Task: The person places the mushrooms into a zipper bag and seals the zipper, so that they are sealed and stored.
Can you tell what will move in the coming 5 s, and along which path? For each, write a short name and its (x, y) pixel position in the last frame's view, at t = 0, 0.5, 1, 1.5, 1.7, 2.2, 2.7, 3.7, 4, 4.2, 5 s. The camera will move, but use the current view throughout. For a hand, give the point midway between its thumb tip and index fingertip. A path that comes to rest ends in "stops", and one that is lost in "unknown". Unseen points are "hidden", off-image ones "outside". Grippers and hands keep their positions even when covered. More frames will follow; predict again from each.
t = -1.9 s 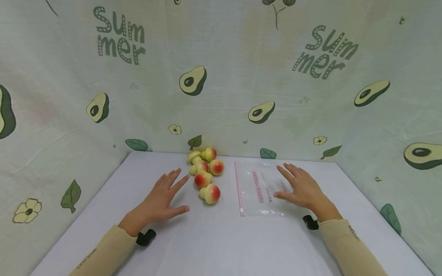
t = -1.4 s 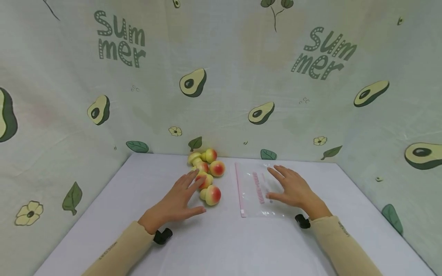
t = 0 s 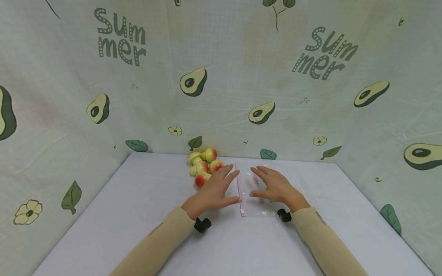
yellow toy mushroom with red cap: (211, 194) (211, 194) (211, 194) (205, 191) (203, 191) (198, 190) stops

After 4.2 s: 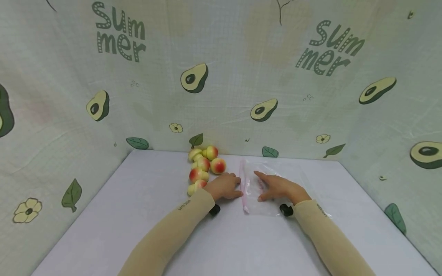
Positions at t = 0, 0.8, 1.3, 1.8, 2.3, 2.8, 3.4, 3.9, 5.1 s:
right hand: (258, 188) (256, 186) (250, 180) (255, 178) (253, 180) (251, 175) (252, 175) (249, 176) (254, 177)

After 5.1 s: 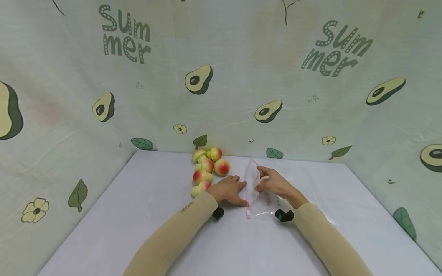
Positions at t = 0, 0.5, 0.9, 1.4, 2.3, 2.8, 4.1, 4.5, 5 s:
clear zipper bag with pink strip: (281, 191) (282, 191) (282, 191) (282, 192) (283, 197) (285, 199) stops
left hand: (249, 196) (250, 196) (249, 195) (250, 194) (254, 193) (254, 195) (216, 193) (213, 194) (209, 194)

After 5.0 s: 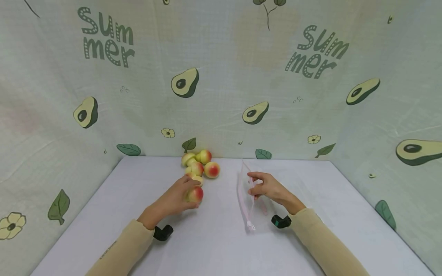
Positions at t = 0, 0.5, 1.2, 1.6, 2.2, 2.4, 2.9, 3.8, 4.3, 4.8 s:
yellow toy mushroom with red cap: (194, 195) (194, 195) (195, 197) (195, 197) (195, 198) (196, 198) (199, 197) (226, 195) (232, 188) (233, 186)
left hand: (199, 197) (197, 197) (197, 199) (198, 200) (197, 200) (198, 200) (200, 199) (229, 198) (235, 190) (236, 187)

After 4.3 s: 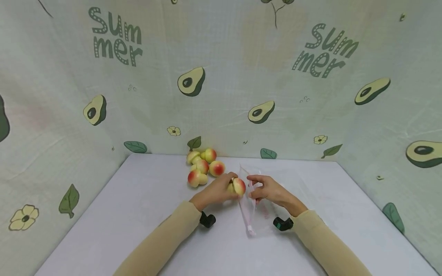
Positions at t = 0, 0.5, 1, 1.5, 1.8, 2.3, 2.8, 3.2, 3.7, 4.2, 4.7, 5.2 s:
yellow toy mushroom with red cap: (237, 187) (238, 184) (240, 185) (242, 185) (244, 185) (246, 184) stops
left hand: (240, 189) (241, 186) (238, 186) (238, 188) (241, 187) (241, 185) (243, 185) (239, 186) (231, 188) (219, 185) (209, 183) (200, 178)

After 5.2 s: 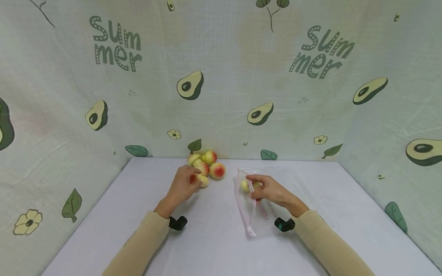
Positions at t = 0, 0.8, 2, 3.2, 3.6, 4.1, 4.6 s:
yellow toy mushroom with red cap: (199, 181) (198, 181) (199, 181) (200, 181) (201, 182) (206, 182) (215, 183)
left hand: (201, 180) (193, 182) (197, 182) (200, 183) (200, 183) (205, 184) (213, 185)

